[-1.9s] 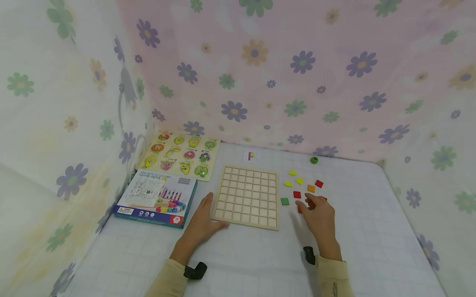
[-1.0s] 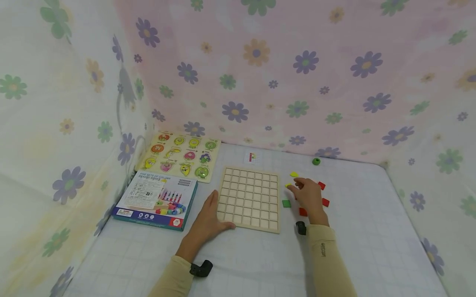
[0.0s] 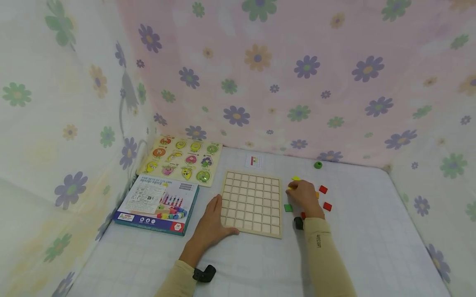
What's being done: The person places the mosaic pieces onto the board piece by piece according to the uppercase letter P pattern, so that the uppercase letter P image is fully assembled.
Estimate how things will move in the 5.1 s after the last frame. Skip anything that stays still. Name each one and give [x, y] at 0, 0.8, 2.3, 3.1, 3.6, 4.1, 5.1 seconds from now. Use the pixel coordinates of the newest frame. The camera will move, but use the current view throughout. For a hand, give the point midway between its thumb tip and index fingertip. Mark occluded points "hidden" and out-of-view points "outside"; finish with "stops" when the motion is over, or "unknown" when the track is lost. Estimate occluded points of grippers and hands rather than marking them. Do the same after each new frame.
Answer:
yellow mosaic tile: [290, 188] [291, 187] [269, 183] [259, 185] stops
right hand: [293, 190] [296, 191] [271, 184] [261, 185] stops

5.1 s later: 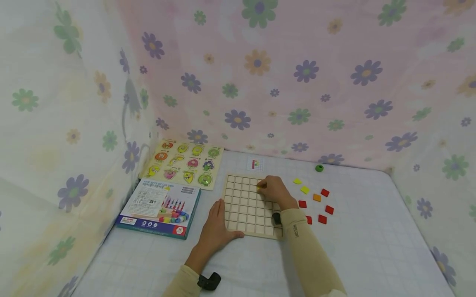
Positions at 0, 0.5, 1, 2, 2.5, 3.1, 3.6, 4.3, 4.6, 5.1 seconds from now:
orange mosaic tile: [316, 197] [316, 197] [316, 197] [317, 197] [317, 198] [317, 197] [305, 192] [270, 185] [257, 188] [253, 188]
right hand: [261, 189] [264, 187] [293, 189] [325, 200] [325, 202] [324, 201] [312, 195] [276, 188] [264, 189] [260, 190]

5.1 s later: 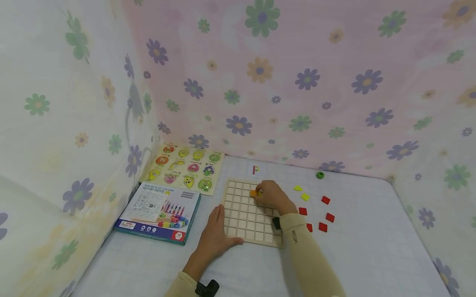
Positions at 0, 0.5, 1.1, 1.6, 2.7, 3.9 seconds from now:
right hand: [260, 196] [259, 196] [257, 195] [256, 194] [292, 197] [338, 219]

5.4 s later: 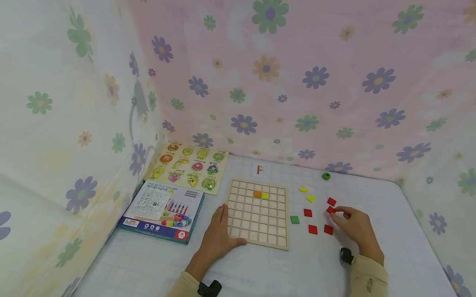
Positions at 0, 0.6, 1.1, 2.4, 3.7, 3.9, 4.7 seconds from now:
red mosaic tile: [331, 210] [302, 197] [282, 189] [250, 191] stops
right hand: [338, 215] [310, 201] [288, 193] [255, 194] [255, 192] [257, 191] [293, 197]

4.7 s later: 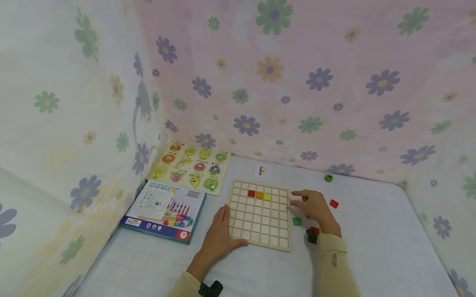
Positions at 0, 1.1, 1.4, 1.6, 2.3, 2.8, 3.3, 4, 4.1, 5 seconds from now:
red mosaic tile: [310, 215] [310, 215] [310, 214] [309, 213] [304, 206] [286, 201] [262, 200] [250, 200] stops
right hand: [296, 199] [317, 218] [317, 218] [317, 218] [311, 211] [292, 204] [269, 202] [257, 202] stops

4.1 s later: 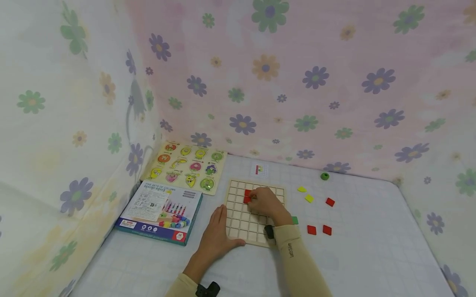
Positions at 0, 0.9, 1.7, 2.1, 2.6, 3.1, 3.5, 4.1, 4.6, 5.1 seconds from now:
right hand: [254, 201] [253, 203] [248, 202] [248, 199] [263, 197] [291, 203] [317, 214] [333, 227] [333, 232] [335, 233]

